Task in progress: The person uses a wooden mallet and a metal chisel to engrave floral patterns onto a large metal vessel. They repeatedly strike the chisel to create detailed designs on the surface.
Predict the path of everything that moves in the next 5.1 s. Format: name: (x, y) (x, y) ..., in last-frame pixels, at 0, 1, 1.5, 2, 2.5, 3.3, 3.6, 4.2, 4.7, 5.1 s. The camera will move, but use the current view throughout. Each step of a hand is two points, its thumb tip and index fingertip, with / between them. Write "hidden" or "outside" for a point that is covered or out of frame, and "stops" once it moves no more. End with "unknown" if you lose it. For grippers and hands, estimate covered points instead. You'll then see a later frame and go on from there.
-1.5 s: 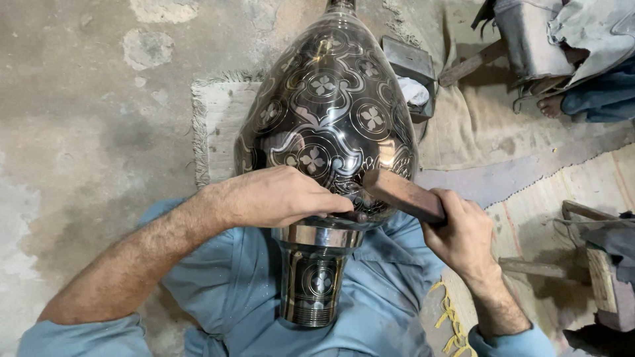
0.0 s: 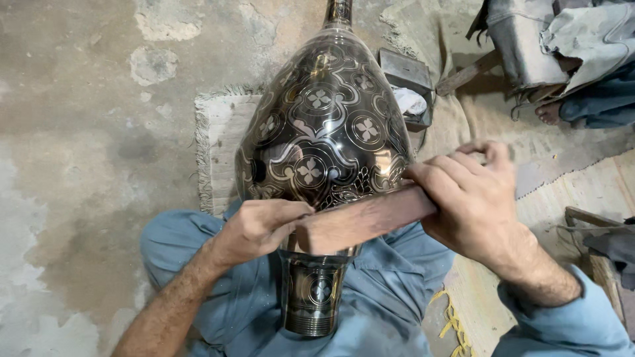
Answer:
wooden stick mallet: (407, 205) (225, 194) (239, 177) (255, 183) (264, 193) (420, 213) (407, 221) (455, 198) (433, 191) (395, 180)
small metal chisel: hidden (259, 229) (248, 234) (256, 233) (275, 228) (321, 229) (327, 224) (343, 211) (324, 216) (300, 218)
left hand: (294, 227)/(302, 210) (286, 230)/(267, 219) (282, 230)/(261, 228) (285, 230)/(264, 224) (297, 227)/(292, 219) (303, 230)/(319, 218) (305, 238)/(325, 228) (319, 226)/(341, 206) (310, 227)/(323, 208) (300, 225)/(301, 205)
right hand: (426, 200)/(409, 169) (233, 190)/(248, 167) (230, 185)/(240, 171) (244, 190)/(249, 169) (271, 191)/(278, 165) (412, 195)/(406, 169) (417, 203)/(416, 184) (417, 218)/(426, 198) (410, 198)/(414, 175) (411, 190)/(395, 155)

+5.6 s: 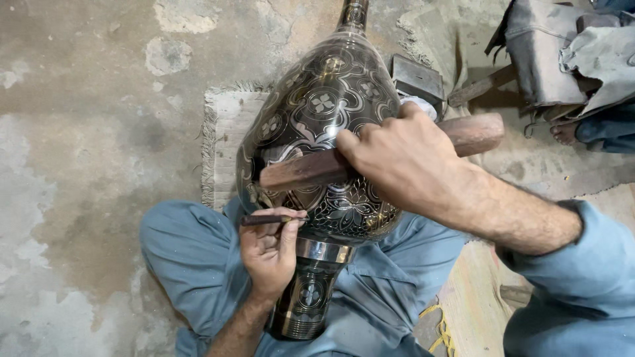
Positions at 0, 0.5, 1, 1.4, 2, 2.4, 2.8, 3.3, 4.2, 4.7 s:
wooden stick mallet: (382, 154) (257, 177) (337, 162) (387, 184) (420, 191) (417, 186) (370, 155) (324, 136) (271, 159) (377, 151)
small metal chisel: (270, 219) (253, 226) (285, 214) (300, 209) (323, 200) (323, 208) (294, 208) (271, 224) (274, 214) (300, 208)
left hand: (294, 222)/(276, 210) (290, 227)/(265, 213) (301, 221)/(299, 211) (302, 226)/(303, 212) (310, 218)/(321, 195) (307, 222)/(318, 200) (301, 219)/(294, 193) (295, 223)/(275, 214) (296, 218)/(289, 211) (307, 220)/(304, 196)
right hand: (367, 153)/(359, 140) (249, 186)/(263, 164) (332, 162)/(325, 143) (405, 198)/(387, 158) (422, 202)/(419, 177) (425, 196)/(417, 159) (378, 160)/(367, 139) (292, 155)/(309, 139) (266, 176)/(290, 149) (378, 160)/(361, 138)

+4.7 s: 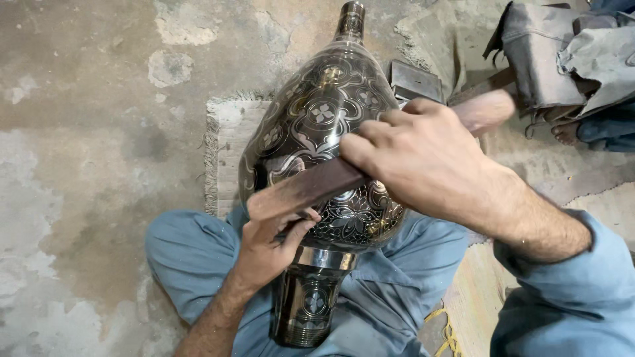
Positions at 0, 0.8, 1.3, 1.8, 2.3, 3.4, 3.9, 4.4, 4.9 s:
wooden stick mallet: (377, 159) (400, 178) (365, 153) (276, 176) (350, 163) (410, 211) (431, 193) (423, 204) (415, 198)
small metal chisel: (303, 215) (294, 214) (288, 212) (273, 223) (292, 210) (330, 223) (249, 189) (302, 197) (290, 192)
left hand: (309, 227)/(306, 204) (314, 223)/(320, 213) (304, 224)/(296, 209) (295, 227)/(275, 218) (304, 221)/(299, 203) (309, 232)/(325, 220) (263, 208)/(255, 181) (301, 218)/(309, 195) (296, 213)/(302, 191)
right hand: (378, 168)/(361, 146) (409, 188)/(398, 156) (341, 159)/(339, 143) (257, 190)/(276, 169) (350, 169)/(346, 150) (419, 209)/(420, 186) (411, 208)/(426, 194) (415, 218)/(429, 199) (418, 213)/(425, 188)

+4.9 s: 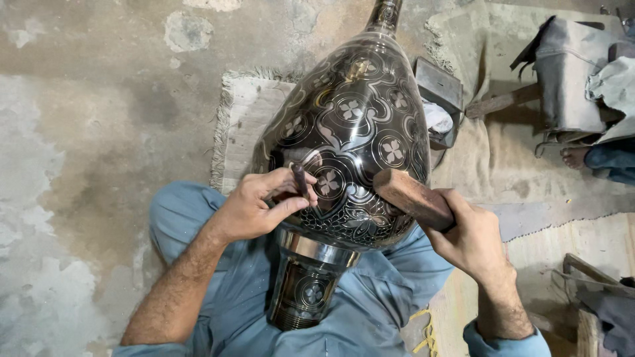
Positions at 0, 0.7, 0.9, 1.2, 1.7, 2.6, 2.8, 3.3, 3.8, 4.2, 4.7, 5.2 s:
wooden stick mallet: (422, 203) (426, 203) (436, 203) (442, 200) (461, 176) (488, 189) (454, 208) (460, 157) (405, 158) (385, 138) (283, 149) (340, 128)
small metal chisel: (301, 181) (338, 205) (342, 205) (332, 189) (343, 193) (356, 207) (356, 213) (341, 190) (329, 194) (310, 199) (287, 211) (291, 209)
left hand: (304, 203)/(313, 182) (323, 217)/(345, 197) (327, 217)/(352, 198) (321, 212)/(333, 192) (328, 212)/(341, 187) (341, 221)/(368, 199) (338, 223)/(369, 207) (329, 210)/(344, 183) (327, 209)/(332, 194) (319, 211)/(316, 196) (313, 215)/(297, 205) (313, 217)/(299, 205)
right hand: (422, 218)/(433, 194) (434, 220)/(443, 193) (441, 219)/(451, 190) (442, 215)/(457, 186) (451, 190)/(467, 153) (457, 197)/(475, 165) (459, 207)/(466, 185) (439, 179)/(452, 141) (420, 174)/(420, 144) (380, 153)/(380, 124) (294, 137)/(280, 119) (330, 132)/(324, 113)

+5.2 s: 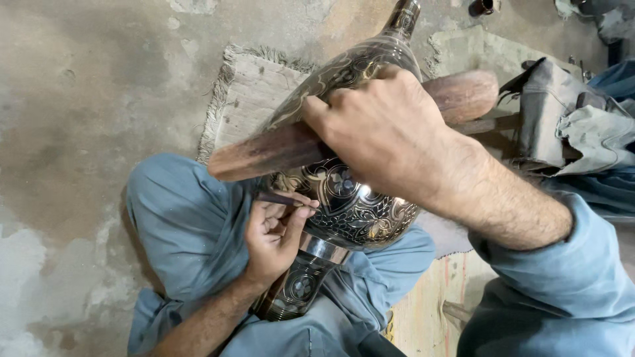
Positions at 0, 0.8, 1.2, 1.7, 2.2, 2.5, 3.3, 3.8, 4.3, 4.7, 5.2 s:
wooden stick mallet: (352, 127) (279, 143) (309, 141) (304, 143) (462, 154) (462, 193) (395, 138) (376, 131) (411, 170) (475, 220) (476, 207)
small metal chisel: (284, 200) (282, 203) (278, 203) (290, 198) (246, 162) (306, 169) (337, 172) (314, 170) (349, 181) (357, 201) (353, 195)
left hand: (305, 211)/(293, 197) (304, 213)/(293, 199) (301, 212)/(290, 198) (308, 213)/(298, 198) (264, 178)/(254, 156) (308, 191)/(315, 164) (329, 194)/(341, 169) (320, 196)/(321, 174) (333, 195)/(348, 177) (337, 209)/(368, 197) (333, 204)/(362, 190)
right hand: (342, 129)/(339, 109) (289, 141)/(286, 118) (307, 146)/(301, 127) (323, 142)/(305, 119) (419, 177)/(435, 159) (423, 207)/(442, 192) (406, 171)/(427, 135) (394, 158)/(390, 110) (413, 201)/(431, 174) (423, 225)/(445, 214) (419, 219)/(434, 201)

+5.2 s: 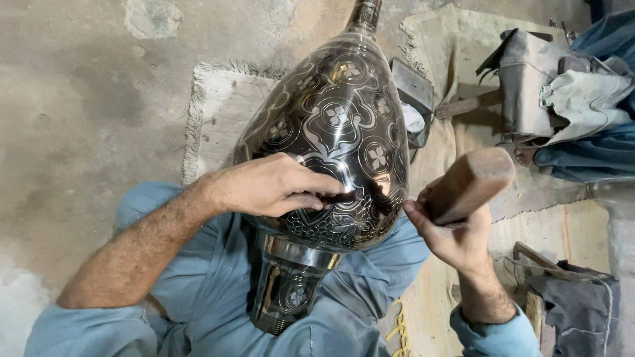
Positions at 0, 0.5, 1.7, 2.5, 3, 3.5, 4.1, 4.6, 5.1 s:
wooden stick mallet: (463, 191) (387, 151) (395, 161) (418, 152) (409, 201) (439, 257) (402, 183) (290, 118) (276, 120)
small metal chisel: (337, 197) (317, 179) (320, 181) (332, 186) (335, 202) (310, 194) (279, 185) (267, 192) (265, 192)
left hand: (319, 210)/(345, 192) (307, 200)/(315, 172) (313, 203)/(317, 175) (315, 207)/(330, 185) (314, 212)/(339, 193) (295, 215)/(349, 224) (295, 198)/(285, 183) (289, 204)/(277, 190) (288, 202)/(273, 191)
right hand: (409, 210)/(421, 192) (395, 170)/(404, 134) (397, 173)/(399, 148) (396, 187)/(409, 155) (408, 203)/(416, 189) (406, 220)/(421, 220) (406, 191)/(402, 169) (325, 122)/(295, 88) (304, 117)/(267, 89)

